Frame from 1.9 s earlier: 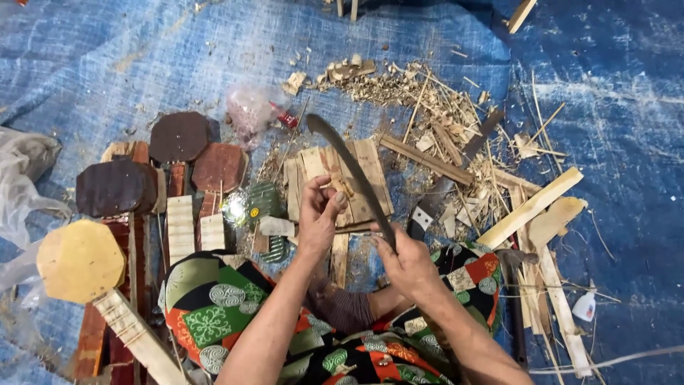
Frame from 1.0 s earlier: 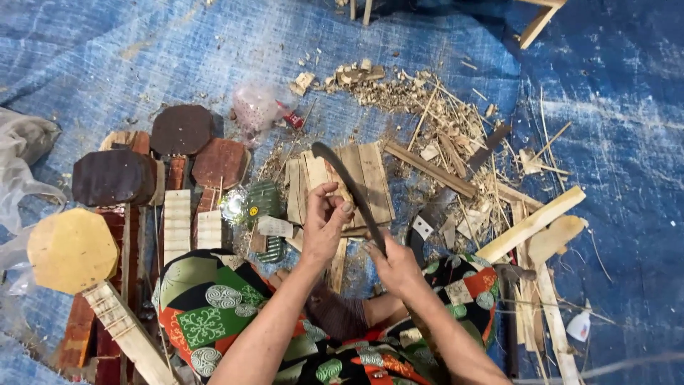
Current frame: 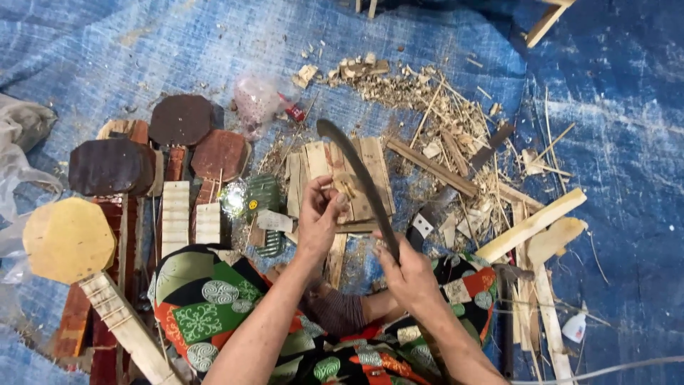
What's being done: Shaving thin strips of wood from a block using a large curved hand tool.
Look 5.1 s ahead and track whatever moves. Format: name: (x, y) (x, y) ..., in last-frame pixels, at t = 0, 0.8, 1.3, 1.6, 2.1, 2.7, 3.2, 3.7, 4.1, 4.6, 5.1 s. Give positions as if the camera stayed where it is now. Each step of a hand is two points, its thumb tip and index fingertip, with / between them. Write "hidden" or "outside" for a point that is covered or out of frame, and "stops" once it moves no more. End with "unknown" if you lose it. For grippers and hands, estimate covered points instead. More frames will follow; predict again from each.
curved billhook knife: (375, 201) (378, 196) (485, 172) (403, 180) (377, 175) (389, 185) (399, 184) (394, 185) (380, 189) (379, 188) (392, 186)
narrow notched wood plank: (345, 198) (339, 194) (364, 215) (385, 236) (373, 232) (384, 240) (393, 241) (386, 244) (376, 247) (378, 248) (386, 242)
left hand: (343, 194)/(332, 178) (336, 188)/(327, 176) (311, 154)/(323, 142) (307, 143)/(318, 149) (304, 141)/(311, 130) (323, 143)/(324, 135) (319, 143)/(323, 143) (325, 150)/(329, 141) (314, 159)/(317, 149) (313, 156)/(313, 148) (307, 153)/(313, 137)
right hand: (377, 253)/(371, 236) (378, 234)/(372, 229) (459, 231)/(452, 208) (404, 230)/(398, 220) (373, 242)/(389, 242) (384, 250)/(386, 241) (393, 249)/(395, 237) (387, 254)/(391, 246) (379, 258)/(383, 251) (380, 259)/(383, 247) (386, 258)/(391, 252)

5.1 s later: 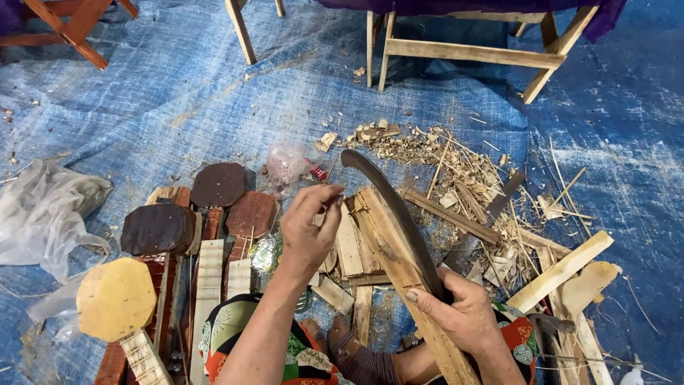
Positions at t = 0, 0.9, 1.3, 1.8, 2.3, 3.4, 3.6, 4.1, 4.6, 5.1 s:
curved billhook knife: (410, 230) (403, 235) (404, 234) (411, 226) (487, 231) (432, 296) (422, 268) (400, 271) (405, 281) (394, 288)
narrow notched wood plank: (410, 283) (407, 288) (409, 288) (410, 281) (379, 258) (386, 250) (379, 252) (376, 280) (380, 287) (374, 281)
left hand: (334, 202)/(339, 189) (342, 208)/(343, 199) (334, 199)/(338, 196) (365, 214)/(368, 226) (363, 212)/(365, 205) (396, 248)/(383, 225) (388, 258)/(378, 234) (372, 263)/(362, 251) (383, 274)/(377, 270) (376, 261)/(371, 254)
right hand: (412, 299)/(416, 293) (410, 302)/(416, 299) (411, 302)/(414, 293) (417, 296)/(418, 285) (479, 294)/(454, 282) (444, 305)/(422, 300) (426, 303)/(413, 282) (398, 300)/(394, 270) (404, 302)/(398, 279) (396, 313)/(390, 296)

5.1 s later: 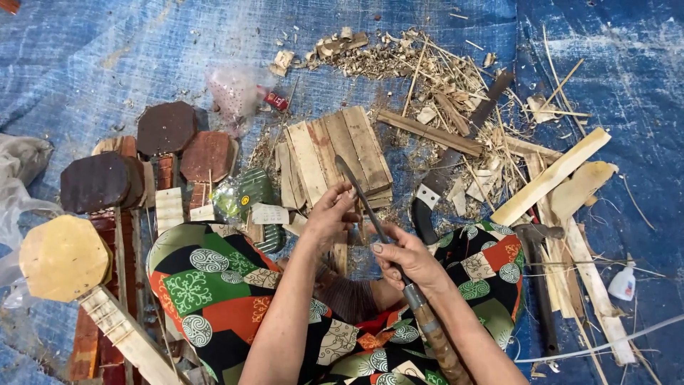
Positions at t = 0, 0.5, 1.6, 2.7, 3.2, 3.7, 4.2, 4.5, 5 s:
curved billhook knife: (374, 220) (370, 220) (363, 227) (363, 230) (365, 232) (379, 216) (373, 224) (363, 235) (369, 224)
narrow notched wood plank: (356, 214) (349, 212) (342, 207) (338, 208) (341, 208) (345, 216) (344, 215) (339, 210) (344, 215)
left hand: (354, 193)/(351, 186) (343, 202)/(337, 197) (337, 206)/(331, 200) (341, 209)/(335, 205) (341, 209)/(336, 206) (338, 212)/(334, 207) (337, 210)/(333, 209) stops
right hand: (377, 247)/(371, 228) (375, 252)/(368, 245) (369, 261)/(363, 251) (369, 262)/(361, 254) (369, 265)/(360, 252) (382, 271)/(365, 252) (377, 269)/(367, 254) (368, 262)/(360, 253) (372, 269)/(360, 250)

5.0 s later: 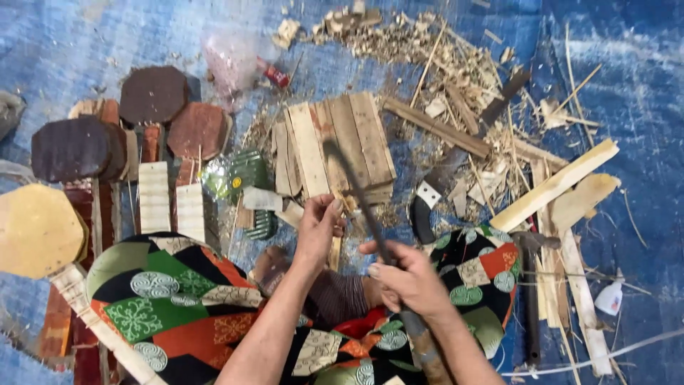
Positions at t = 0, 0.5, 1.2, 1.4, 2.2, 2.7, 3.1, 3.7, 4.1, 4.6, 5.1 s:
curved billhook knife: (373, 222) (377, 219) (375, 227) (360, 231) (385, 216) (383, 218) (410, 184) (239, 113) (301, 157) (340, 132) (331, 146)
narrow notched wood plank: (345, 209) (345, 210) (341, 208) (339, 209) (343, 210) (344, 201) (326, 177) (331, 171) (325, 196) (320, 215) (324, 214)
left hand: (335, 201)/(333, 198) (334, 199)/(332, 200) (332, 201)/(331, 200) (331, 198)/(330, 200) (332, 199)/(327, 183) (347, 205)/(343, 182) (320, 148)/(324, 122) (316, 137)/(324, 141) (325, 154)/(338, 145) (340, 178)/(343, 137) (344, 179)/(353, 142)
right hand: (373, 269)/(361, 248) (378, 268)/(368, 248) (375, 275)/(362, 257) (363, 267)/(356, 255) (392, 251)/(378, 248) (405, 254)/(385, 260) (446, 249)/(424, 219) (314, 188)/outside (336, 193)/(347, 112) (369, 168)/(365, 117) (362, 180)/(363, 119)

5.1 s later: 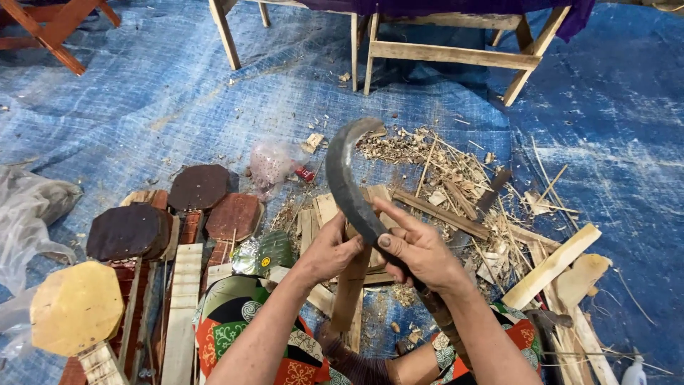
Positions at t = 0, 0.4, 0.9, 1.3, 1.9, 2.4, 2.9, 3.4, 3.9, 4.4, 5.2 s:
curved billhook knife: (360, 214) (352, 224) (348, 221) (342, 229) (364, 222) (382, 222) (398, 223) (406, 243) (376, 244) (364, 259) (356, 281)
narrow notched wood plank: (352, 269) (350, 275) (349, 276) (349, 279) (342, 288) (348, 227) (363, 201) (352, 233) (362, 269) (356, 268) (353, 276)
left hand: (366, 243)/(371, 215) (358, 236)/(366, 219) (352, 241)/(358, 224) (359, 249)/(365, 231) (359, 258)/(366, 248) (312, 198)/(308, 184) (287, 189)/(284, 176) (318, 203)/(312, 192) (360, 241)/(348, 226) (354, 255)/(346, 245) (339, 261)/(337, 259)
right hand: (384, 237)/(381, 196) (376, 245)/(378, 199) (373, 243)/(372, 202) (369, 250)/(371, 201) (384, 239)/(379, 209) (402, 238)/(395, 228) (417, 228)/(401, 220) (419, 250)/(391, 228) (382, 280)/(370, 251) (375, 286)/(368, 270) (371, 308)/(365, 289)

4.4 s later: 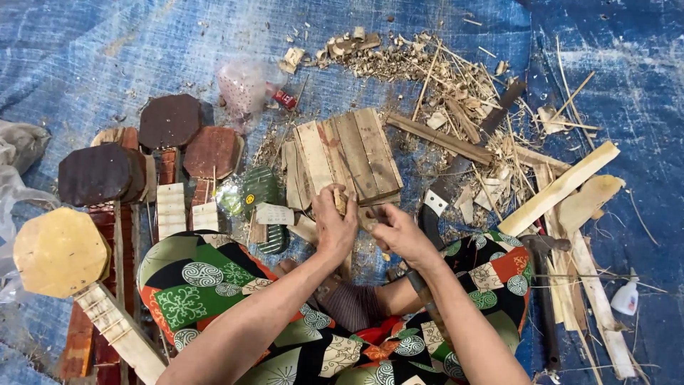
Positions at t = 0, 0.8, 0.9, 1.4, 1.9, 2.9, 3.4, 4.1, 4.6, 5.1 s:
curved billhook knife: (361, 200) (354, 221) (353, 219) (355, 231) (351, 228) (356, 224) (359, 218) (367, 227) (422, 197) (446, 214)
left hand: (350, 197)/(340, 187) (332, 205)/(332, 202) (332, 207)/(329, 205) (333, 213)/(328, 215) (331, 212)/(327, 213) (330, 211)/(329, 215) (332, 212)/(331, 214) (346, 211)/(334, 204) (351, 209)/(337, 206) (342, 207)/(332, 208)
right hand: (373, 230)/(366, 211) (370, 251)/(364, 230) (369, 250)/(367, 240) (366, 256)/(366, 264) (363, 258)/(366, 269) (366, 259)/(368, 265) (371, 254)/(371, 261) (376, 254)/(379, 265) (416, 208)/(422, 232) (398, 193)/(423, 180)

